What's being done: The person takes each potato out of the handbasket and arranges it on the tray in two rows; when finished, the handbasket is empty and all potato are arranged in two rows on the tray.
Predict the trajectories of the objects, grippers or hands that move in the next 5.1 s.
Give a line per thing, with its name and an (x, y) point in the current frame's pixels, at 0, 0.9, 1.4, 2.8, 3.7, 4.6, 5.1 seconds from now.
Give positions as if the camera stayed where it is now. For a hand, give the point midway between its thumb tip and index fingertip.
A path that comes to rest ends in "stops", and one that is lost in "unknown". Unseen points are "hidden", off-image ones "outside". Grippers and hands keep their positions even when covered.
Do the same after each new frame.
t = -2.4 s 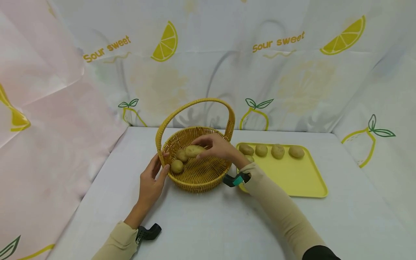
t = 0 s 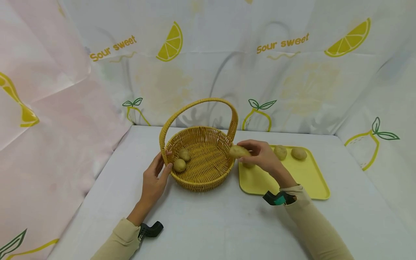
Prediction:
oblong potato: (239, 152) (256, 155) (263, 158) (265, 162) (265, 161) hidden hidden
right hand: (235, 152) (252, 155) (259, 157) (263, 161) (262, 160) (227, 140) (208, 138)

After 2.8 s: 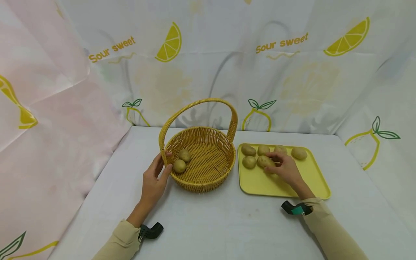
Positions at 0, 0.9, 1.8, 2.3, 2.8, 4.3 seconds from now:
right hand: (263, 161) (263, 160) (227, 140) (207, 138) (195, 139) (179, 151)

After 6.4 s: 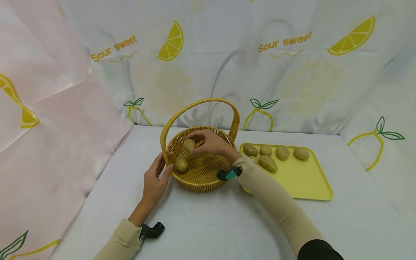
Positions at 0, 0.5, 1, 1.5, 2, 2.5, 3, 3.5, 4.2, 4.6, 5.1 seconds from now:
small round potato: (190, 145) (200, 143) (206, 144) (217, 144) (226, 147) (235, 149) (245, 150) (256, 151) (267, 154) (275, 156) (280, 158)
right hand: (184, 146) (193, 144) (201, 145) (212, 144) (220, 148) (230, 150) (240, 151) (251, 152) (263, 154) (270, 156) (275, 157)

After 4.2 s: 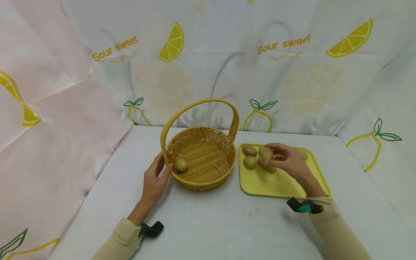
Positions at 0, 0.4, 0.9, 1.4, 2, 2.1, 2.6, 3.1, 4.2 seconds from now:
small round potato: (266, 154) (274, 156) (279, 158) (283, 160) (284, 162) (284, 163) (284, 165) stops
right hand: (262, 154) (269, 156) (274, 158) (279, 159) (280, 161) (280, 161) (280, 164) (280, 166) (274, 152)

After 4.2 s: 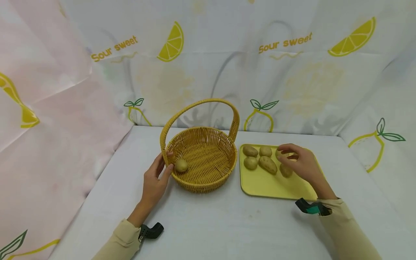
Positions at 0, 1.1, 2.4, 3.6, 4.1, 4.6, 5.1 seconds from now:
right hand: (275, 153) (222, 140) (188, 150) (181, 158) (179, 163) stops

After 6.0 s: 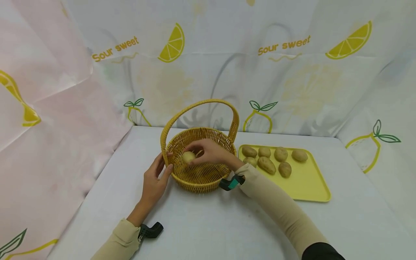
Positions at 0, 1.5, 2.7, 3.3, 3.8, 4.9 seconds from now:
small round potato: (188, 157) (213, 150) (231, 151) (241, 154) (250, 155) (265, 157)
right hand: (183, 158) (207, 150) (226, 152) (237, 154) (245, 155) (261, 157)

